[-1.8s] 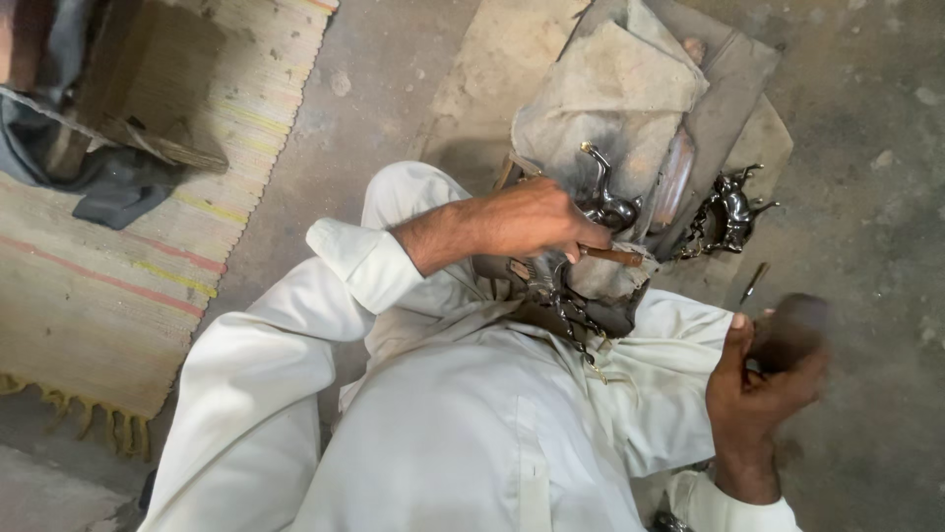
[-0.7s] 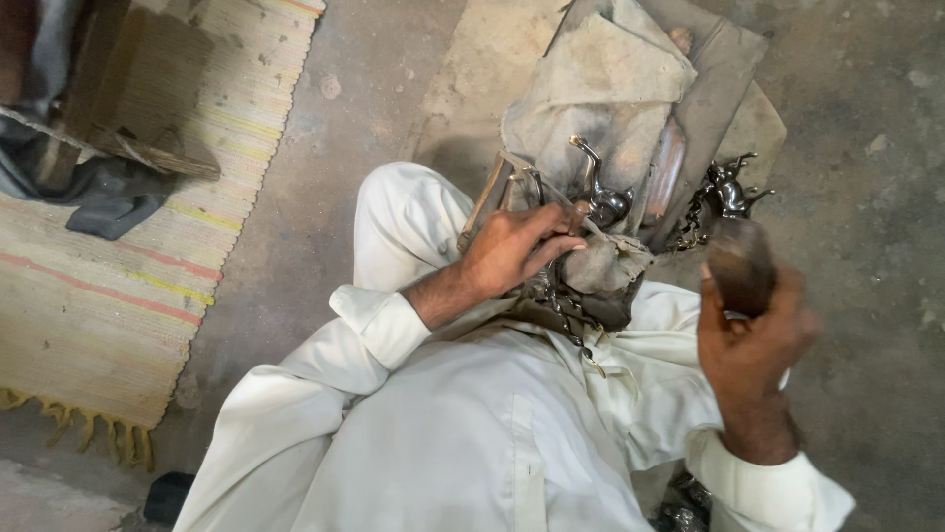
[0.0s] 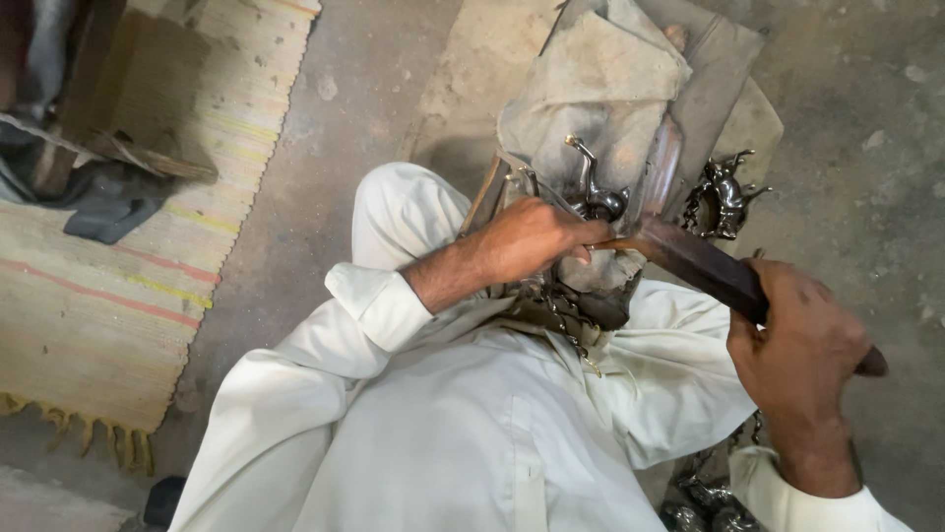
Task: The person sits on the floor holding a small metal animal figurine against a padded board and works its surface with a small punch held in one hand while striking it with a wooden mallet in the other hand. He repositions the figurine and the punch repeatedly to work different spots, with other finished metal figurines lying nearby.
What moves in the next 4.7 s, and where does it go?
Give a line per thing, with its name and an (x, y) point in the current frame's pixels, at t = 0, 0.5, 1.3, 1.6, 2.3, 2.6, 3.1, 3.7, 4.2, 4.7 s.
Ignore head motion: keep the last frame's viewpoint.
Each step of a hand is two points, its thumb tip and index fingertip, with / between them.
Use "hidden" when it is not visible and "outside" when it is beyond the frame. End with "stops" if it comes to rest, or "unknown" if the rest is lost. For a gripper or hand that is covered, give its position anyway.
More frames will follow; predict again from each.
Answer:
dark wooden mallet: (746, 288) (731, 287) (703, 294) (610, 353) (632, 310) (648, 309) (675, 227) (725, 223) (748, 235) (725, 200)
small rusty metal punch: (611, 244) (616, 238) (522, 179) (497, 205) (522, 150) (501, 151) (529, 176) (585, 198) (550, 170) (569, 179)
left hand: (570, 245)/(603, 234) (577, 250)/(601, 232) (545, 210)/(536, 187) (507, 237)/(506, 207) (533, 184)/(532, 157) (518, 183)/(514, 157) (558, 198)/(545, 171) (574, 218)/(588, 190) (558, 191)/(546, 174) (566, 208)/(567, 178)
right hand: (741, 303)/(753, 273) (733, 307)/(755, 285) (680, 321)/(702, 306) (574, 368)/(575, 369) (587, 316)/(595, 320) (627, 305)/(619, 309) (645, 265)/(665, 237) (729, 242)/(736, 191) (737, 253)/(724, 201) (732, 232)/(743, 169)

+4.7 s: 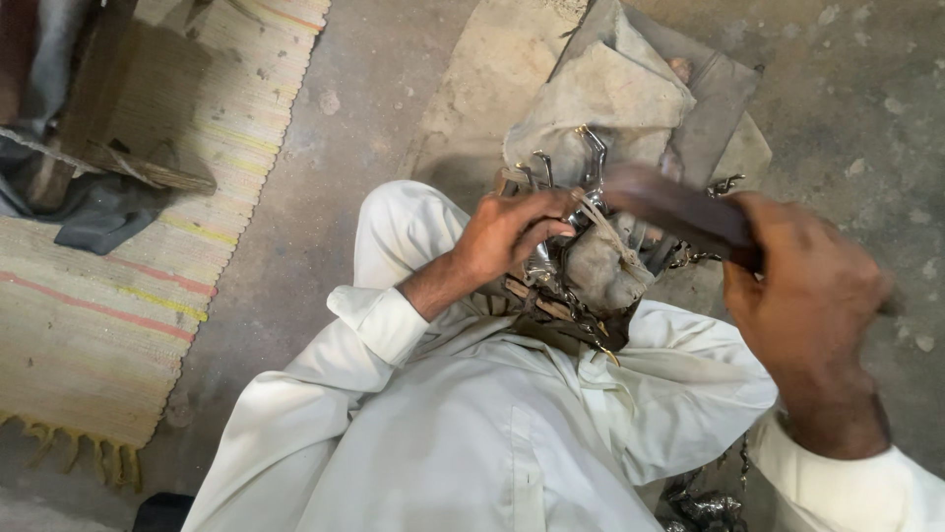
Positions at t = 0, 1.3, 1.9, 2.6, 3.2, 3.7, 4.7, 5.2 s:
dark wooden mallet: (723, 231) (692, 310) (704, 304) (716, 164) (713, 228) (714, 201) (748, 269) (742, 324)
small rusty metal punch: (571, 202) (606, 256) (598, 243) (565, 203) (539, 200) (545, 213) (602, 237) (610, 260)
left hand: (568, 231)/(571, 202) (575, 256)/(596, 245) (575, 249)/(592, 235) (564, 233)/(560, 206) (552, 229)/(551, 205) (557, 231)/(545, 205) (572, 242)/(605, 225) (572, 251)/(599, 247)
right hand: (729, 260)/(742, 202) (693, 340)/(711, 316) (716, 327)/(727, 293) (717, 215)/(724, 163) (701, 250)/(712, 210) (714, 224)/(710, 174) (746, 293)/(765, 268) (720, 329)/(740, 320)

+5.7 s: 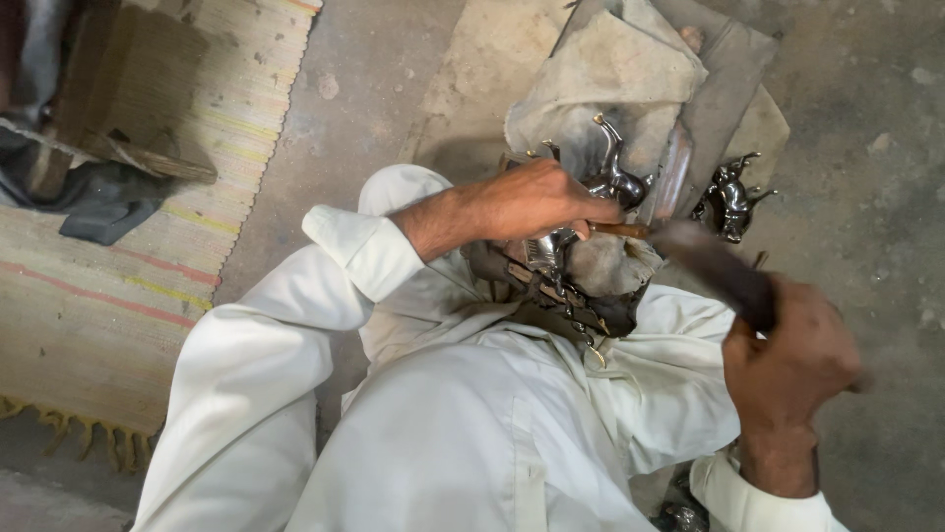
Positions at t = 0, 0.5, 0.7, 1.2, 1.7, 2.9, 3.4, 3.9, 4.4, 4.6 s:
dark wooden mallet: (738, 287) (741, 245) (744, 235) (763, 162) (717, 201) (760, 271) (757, 299) (717, 316) (708, 274) (801, 277)
small rusty metal punch: (614, 229) (600, 213) (587, 208) (546, 194) (539, 217) (605, 230) (614, 245) (618, 263) (595, 216) (600, 220)
left hand: (582, 217)/(606, 221) (576, 224)/(605, 202) (577, 226)/(594, 191) (557, 215)/(549, 170) (568, 225)/(563, 213) (573, 233)/(612, 216) (587, 251)/(618, 234) (582, 243)/(624, 251) (571, 220)/(604, 201) (562, 223)/(603, 204)
right hand: (751, 318)/(768, 292) (745, 268)/(761, 243) (749, 246)/(764, 209) (745, 222)/(785, 197) (735, 227)/(720, 186) (773, 294)/(780, 257) (758, 322)/(780, 300) (727, 346)/(745, 317) (692, 305)/(721, 286) (750, 273)/(794, 260)

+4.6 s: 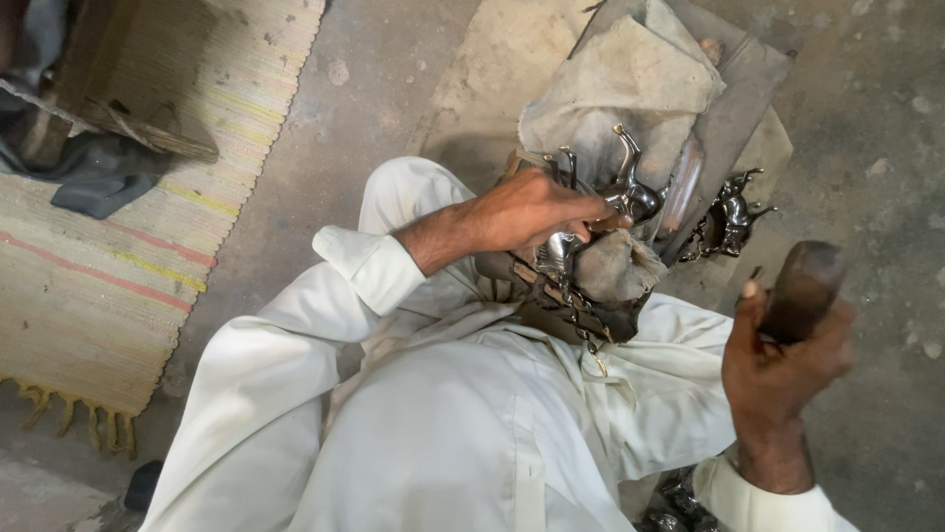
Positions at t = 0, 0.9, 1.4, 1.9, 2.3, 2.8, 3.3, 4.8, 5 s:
dark wooden mallet: (800, 293) (721, 197) (704, 146) (715, 160) (716, 217) (634, 282) (634, 270) (594, 301) (608, 289)
small rusty metal punch: (604, 225) (566, 205) (544, 195) (572, 206) (509, 168) (493, 155) (497, 148) (510, 232) (509, 229)
shiny metal horse figurine: (573, 233) (573, 233) (573, 233) (573, 233) (573, 233) (573, 233) (573, 233) (585, 209) (585, 192)
cloth-padded work stand: (616, 270) (616, 270) (616, 270) (616, 270) (616, 270) (616, 270) (616, 270) (631, 264) (638, 253)
left hand: (566, 226)/(608, 208) (568, 223)/(562, 205) (569, 219)/(550, 204) (571, 225)/(571, 193) (538, 187)/(525, 164) (520, 166)/(511, 144) (524, 153)/(516, 135) (522, 271)/(526, 194) (530, 274)/(519, 213)
right hand: (751, 285)/(795, 276) (739, 238)/(733, 178) (715, 170)/(730, 110) (743, 211)/(745, 156) (674, 259)/(694, 230) (601, 293)/(608, 287) (600, 274)/(611, 280) (560, 331)/(561, 320) (569, 311)/(569, 299)

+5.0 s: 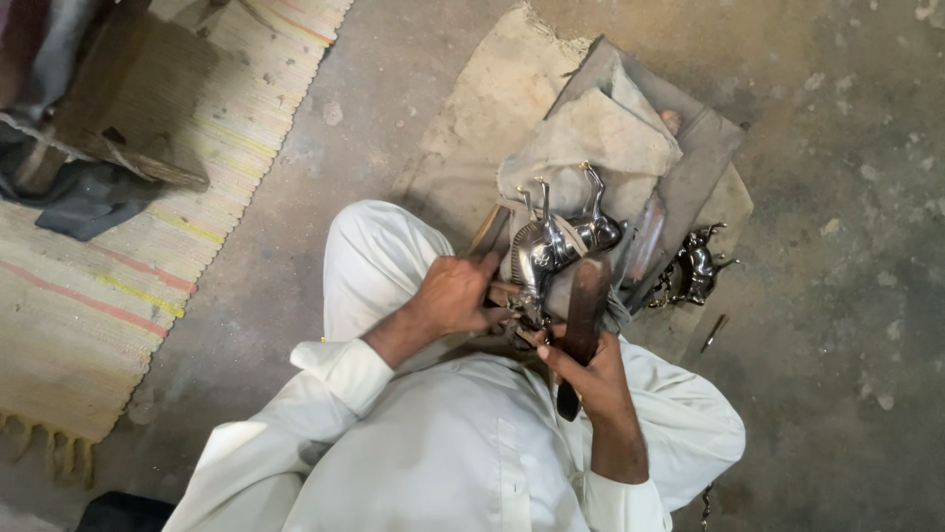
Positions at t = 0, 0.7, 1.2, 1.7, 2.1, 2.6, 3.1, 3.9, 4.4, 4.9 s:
dark wooden mallet: (580, 331) (533, 345) (637, 332) (647, 330) (630, 272) (695, 233) (691, 222) (692, 172) (693, 234) (706, 247)
small rusty metal punch: (489, 269) (456, 296) (465, 238) (509, 221) (520, 243) (533, 245) (532, 242) (532, 252) (530, 246) (542, 252)
shiny metal horse figurine: (555, 245) (537, 259) (541, 269) stops
cloth-padded work stand: (605, 301) (574, 320) (564, 323) (567, 326) stops
left hand: (506, 313)/(498, 253) (480, 348)/(468, 310) (465, 252)/(477, 232) (520, 260)/(522, 230) (526, 275)/(516, 248) (536, 277)/(525, 251) (535, 275)/(523, 246) (537, 281)/(523, 262) (534, 275)/(526, 251) (540, 282)/(539, 253)
right hand: (543, 351)/(543, 339) (509, 379)/(511, 365) (612, 346)/(610, 322) (623, 346)/(618, 326) (619, 315)/(632, 285) (684, 264)/(668, 203) (688, 249)/(684, 205) (694, 231)/(716, 197) (701, 262)/(697, 211) (702, 266)/(708, 226)

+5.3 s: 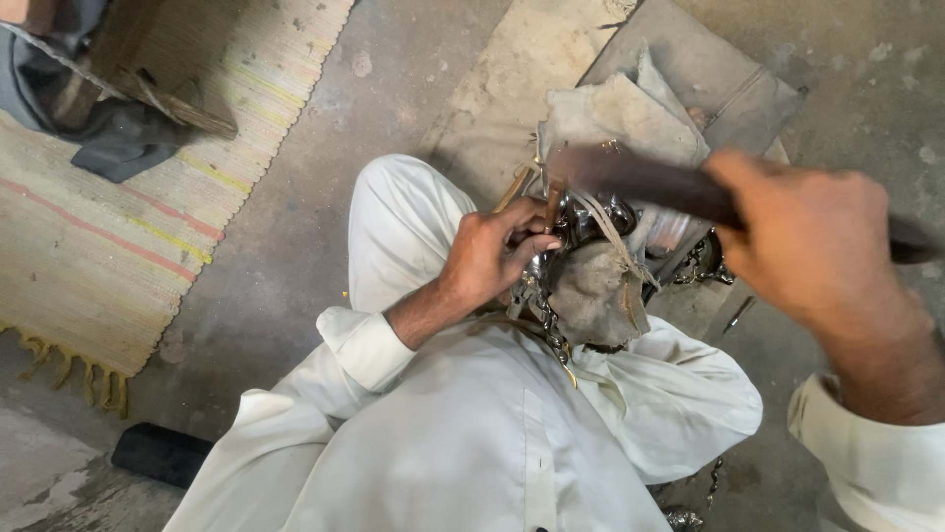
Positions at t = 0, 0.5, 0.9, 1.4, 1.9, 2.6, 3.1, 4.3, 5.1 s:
dark wooden mallet: (723, 199) (725, 183) (742, 206) (729, 270) (732, 230) (725, 199) (737, 229) (675, 257) (731, 251)
small rusty metal punch: (552, 208) (546, 208) (572, 215) (593, 240) (566, 233) (552, 225) (586, 239) (541, 226) (577, 230)
left hand: (555, 243)/(544, 215) (552, 244)/(536, 217) (557, 255)/(556, 223) (573, 269)/(585, 245) (555, 258)/(556, 226) (556, 261)/(539, 235) (571, 271)/(572, 244) (549, 253)/(538, 219) (569, 260)/(578, 218)
right hand: (724, 215)/(725, 172) (733, 214)/(743, 172) (750, 240)/(753, 199) (733, 286)/(751, 255) (734, 246)/(736, 210) (733, 234)/(750, 193) (752, 275)/(762, 235) (669, 283)/(698, 258) (732, 266)/(745, 234)

